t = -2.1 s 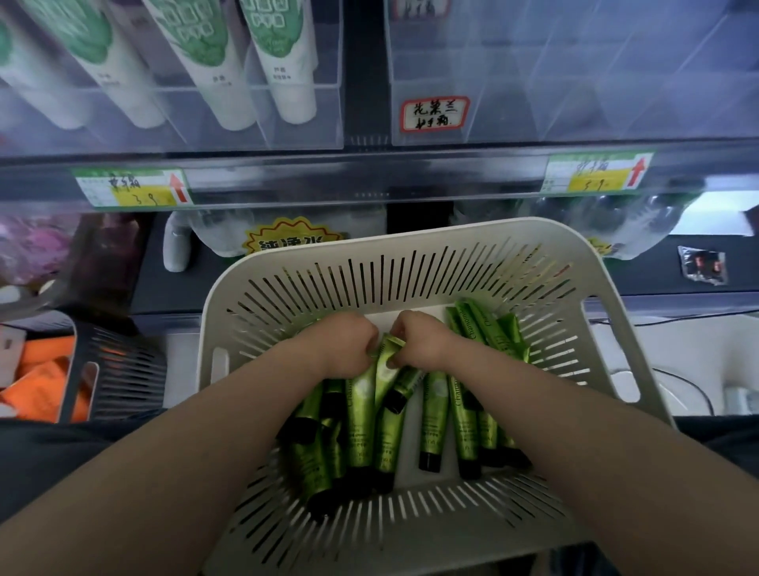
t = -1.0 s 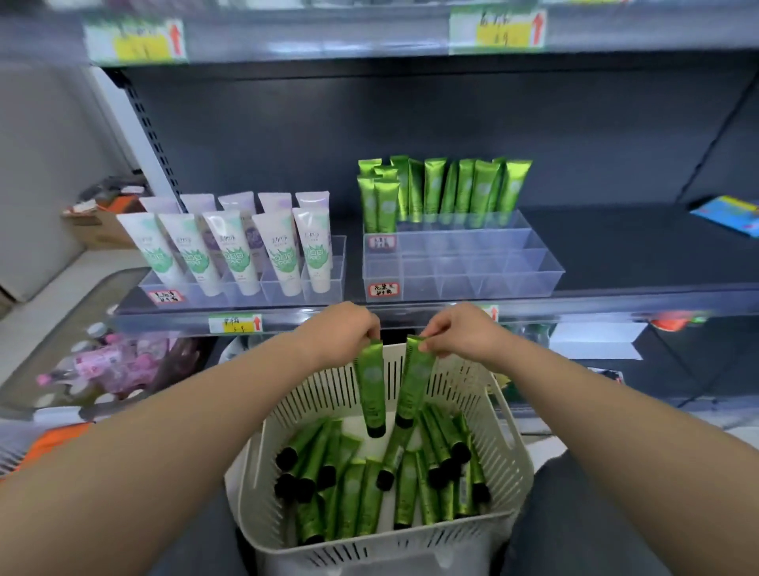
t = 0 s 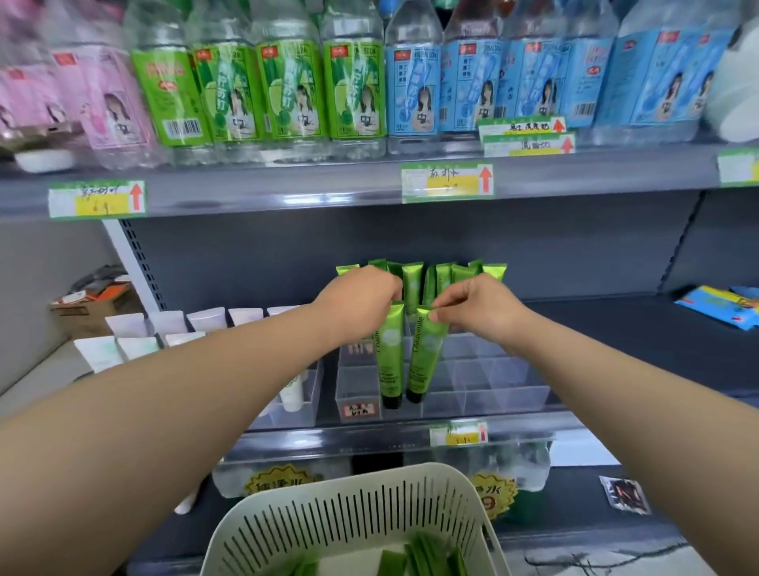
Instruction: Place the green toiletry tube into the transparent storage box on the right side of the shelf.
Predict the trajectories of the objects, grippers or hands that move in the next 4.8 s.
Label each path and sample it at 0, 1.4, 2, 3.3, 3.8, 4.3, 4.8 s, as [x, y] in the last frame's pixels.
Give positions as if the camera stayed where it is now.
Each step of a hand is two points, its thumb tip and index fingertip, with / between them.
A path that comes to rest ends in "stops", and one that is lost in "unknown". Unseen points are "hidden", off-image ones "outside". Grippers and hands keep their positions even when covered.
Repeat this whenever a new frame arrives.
green tube with black cap: [390, 354] [383, 315] stops
green tube with black cap: [425, 354] [401, 315] stops
left hand: [375, 294]/[389, 298] [375, 274]/[388, 274] [383, 290]/[386, 276] [338, 520]/[335, 442] [321, 575]/[323, 519] outside outside
right hand: [427, 315]/[431, 313] [406, 288]/[399, 287] [412, 305]/[413, 273] [349, 524]/[361, 439] outside/[374, 528] outside outside

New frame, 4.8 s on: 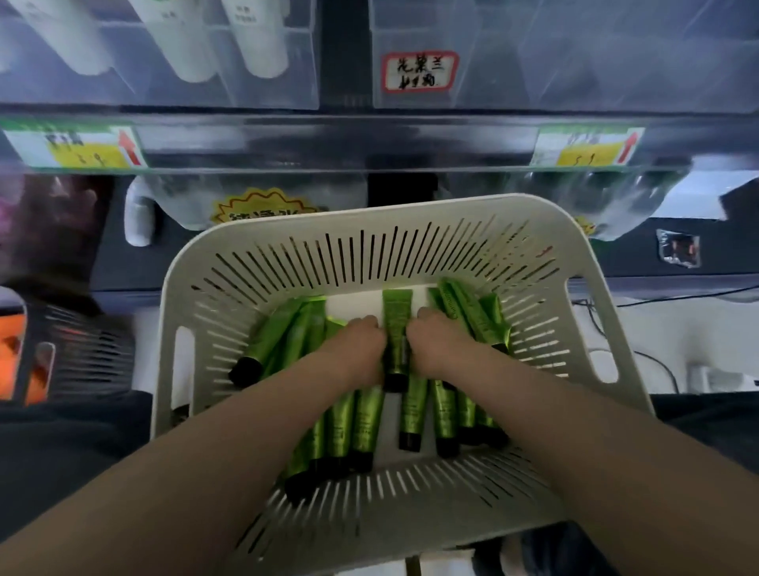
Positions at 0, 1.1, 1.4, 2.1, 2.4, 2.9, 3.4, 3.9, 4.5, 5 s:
green tube with black cap: [366, 422] [360, 414] [365, 407] [455, 338] [586, 194] outside outside outside outside outside
green tube with black cap: [413, 410] [406, 408] [413, 405] [557, 339] [728, 243] outside outside outside outside outside
left hand: [384, 366]/[380, 348] [358, 364]/[359, 345] [358, 362]/[368, 347] [446, 224]/[464, 217] outside/[603, 6] unknown
right hand: [414, 354]/[411, 337] [410, 358]/[404, 341] [416, 361]/[409, 347] [555, 254]/[545, 227] outside/[758, 77] outside outside outside outside outside

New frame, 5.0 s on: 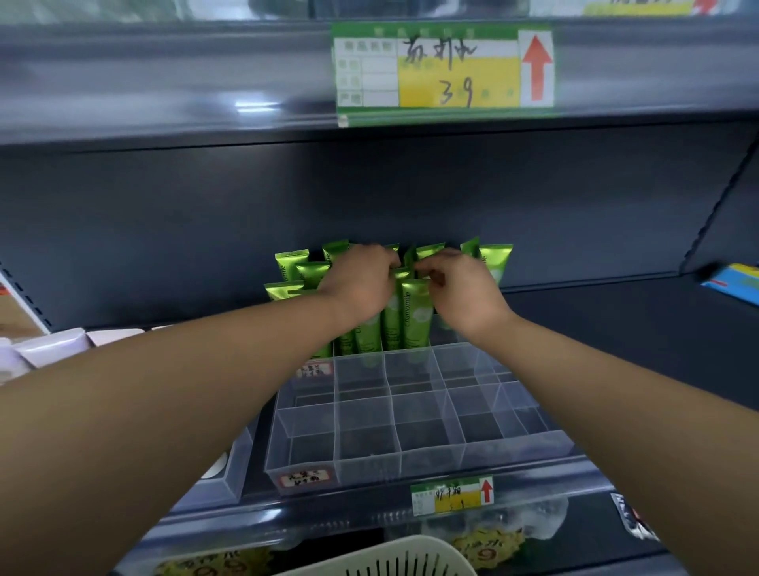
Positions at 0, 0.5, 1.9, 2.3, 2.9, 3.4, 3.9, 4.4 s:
left hand: [388, 270]/[397, 257] [386, 295]/[391, 252] outside outside outside outside outside outside
right hand: [441, 278]/[415, 265] [409, 305]/[412, 261] outside outside outside outside outside outside

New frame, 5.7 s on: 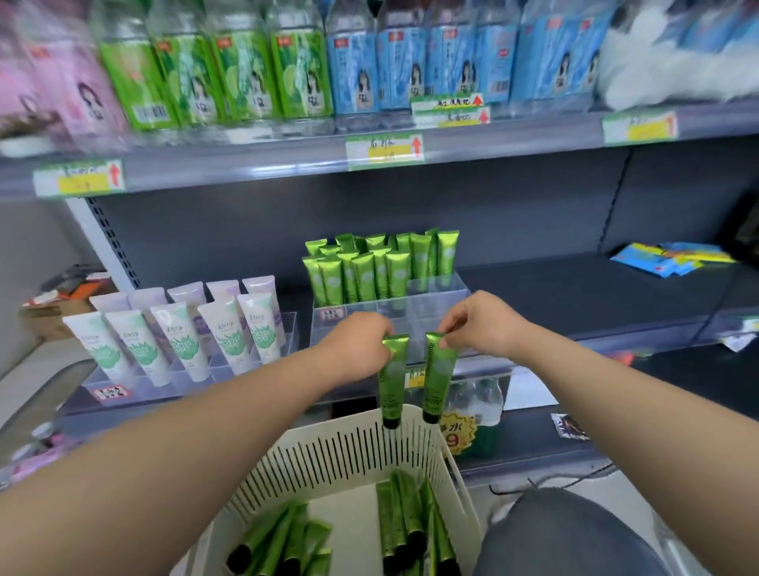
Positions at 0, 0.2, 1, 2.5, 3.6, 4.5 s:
green tube with black cap: [393, 380] [411, 345] [422, 259] [411, 276] stops
green tube with black cap: [438, 376] [453, 340] [450, 252] [426, 273] stops
left hand: [389, 348]/[387, 339] [408, 308]/[411, 289] [416, 230]/[418, 226] [416, 253]/[411, 237] [365, 319]/[360, 268] [315, 467]/[313, 420]
right hand: [439, 344]/[437, 338] [456, 311]/[455, 306] [458, 230]/[457, 227] [441, 249]/[429, 240] [369, 320]/[377, 268] [343, 479]/[348, 418]

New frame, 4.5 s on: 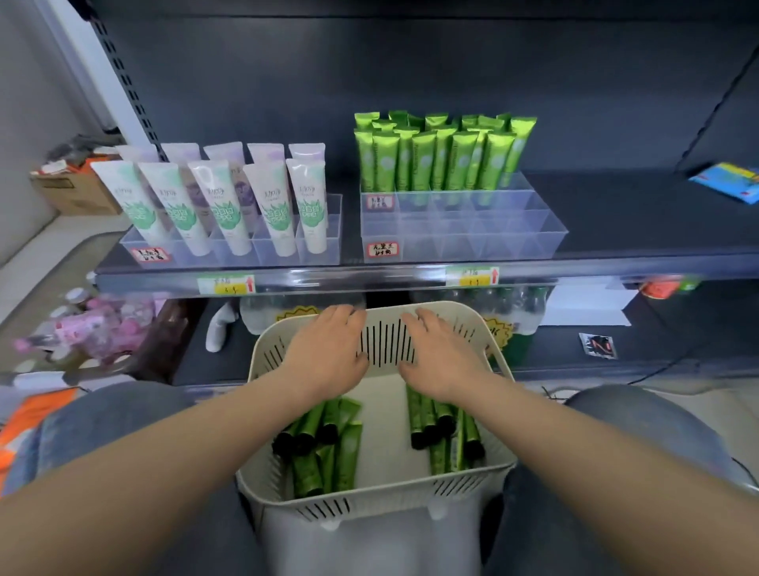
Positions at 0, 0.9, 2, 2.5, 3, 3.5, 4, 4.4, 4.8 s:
green tube with black cap: [310, 424] [310, 424] [311, 442] [317, 440] [339, 398] [417, 313] [506, 216] [534, 159] [539, 135]
green tube with black cap: [330, 419] [330, 419] [337, 438] [347, 416] [382, 376] [449, 314] [534, 229] [566, 166] [566, 143]
left hand: [369, 346]/[366, 303] [315, 388]/[321, 389] [324, 386]/[328, 392] [319, 383]/[324, 389] [335, 347]/[342, 352] [409, 262]/[416, 270] [494, 157]/[508, 161] [523, 104]/[538, 107] [536, 87]/[549, 87]
right hand: [396, 360]/[402, 306] [356, 410]/[361, 395] [329, 400]/[337, 393] [347, 398]/[344, 393] [385, 347]/[391, 351] [452, 279]/[459, 286] [545, 197]/[544, 196] [579, 141]/[587, 134] [581, 121]/[583, 116]

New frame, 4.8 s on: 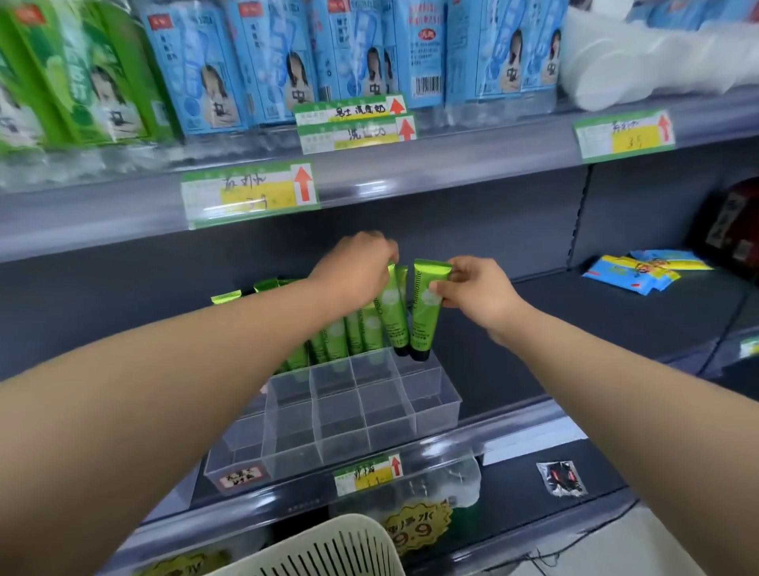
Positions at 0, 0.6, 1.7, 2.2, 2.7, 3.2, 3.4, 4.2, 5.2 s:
green tube with black cap: [393, 309] [388, 302] [391, 324] [380, 322] [380, 322] [380, 322] [380, 322] [380, 322] hidden
green tube with black cap: [426, 309] [412, 298] [409, 316] [401, 320] [401, 320] [401, 320] [401, 320] [401, 320] hidden
left hand: [376, 263]/[393, 256] [376, 263]/[393, 260] [386, 295]/[402, 271] [362, 331]/[373, 273] [280, 424]/[284, 333] outside/[172, 496] outside/[152, 557] outside outside
right hand: [432, 286]/[432, 283] [417, 283]/[416, 279] [417, 302]/[418, 272] [375, 330]/[383, 291] [282, 440]/[308, 357] outside/[223, 481] outside/[208, 532] outside outside

